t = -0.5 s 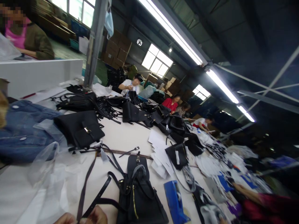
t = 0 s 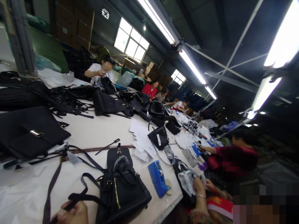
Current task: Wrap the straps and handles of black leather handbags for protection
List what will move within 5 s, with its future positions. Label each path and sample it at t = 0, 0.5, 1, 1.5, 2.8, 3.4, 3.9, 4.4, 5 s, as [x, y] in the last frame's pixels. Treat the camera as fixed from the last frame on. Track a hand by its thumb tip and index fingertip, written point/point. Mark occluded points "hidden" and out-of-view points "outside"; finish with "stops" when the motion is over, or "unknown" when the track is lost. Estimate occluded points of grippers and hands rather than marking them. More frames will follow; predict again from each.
black leather backpack with gold zipper and straps: hidden [123, 185] [123, 184] [123, 184] [112, 186] stops
clear plastic strap sleeve: hidden hidden [66, 205] [65, 207] [23, 208] stops
clear plastic strap sleeve: hidden hidden hidden hidden outside outside outside outside [41, 221]

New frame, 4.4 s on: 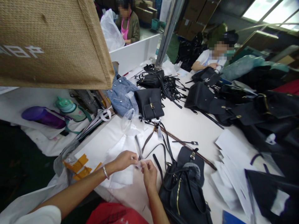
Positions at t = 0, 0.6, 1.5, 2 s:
black leather backpack with gold zipper and straps: [185, 190] [185, 190] [189, 182] [189, 184]
clear plastic strap sleeve: [140, 164] [143, 162] [141, 158] [141, 160]
right hand: [143, 162]/[143, 168] [145, 162]/[144, 162] [157, 168]/[153, 164] [158, 169]/[153, 164]

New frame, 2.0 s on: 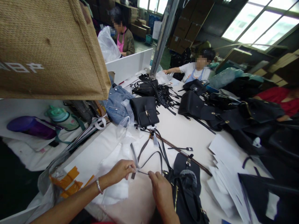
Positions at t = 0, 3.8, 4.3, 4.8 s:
black leather backpack with gold zipper and straps: [186, 193] hidden hidden outside
clear plastic strap sleeve: [134, 153] hidden hidden outside
clear plastic strap sleeve: [136, 169] hidden hidden outside
left hand: [135, 170]/[135, 172] [131, 150]/[135, 145] [137, 178]/[137, 182] unknown

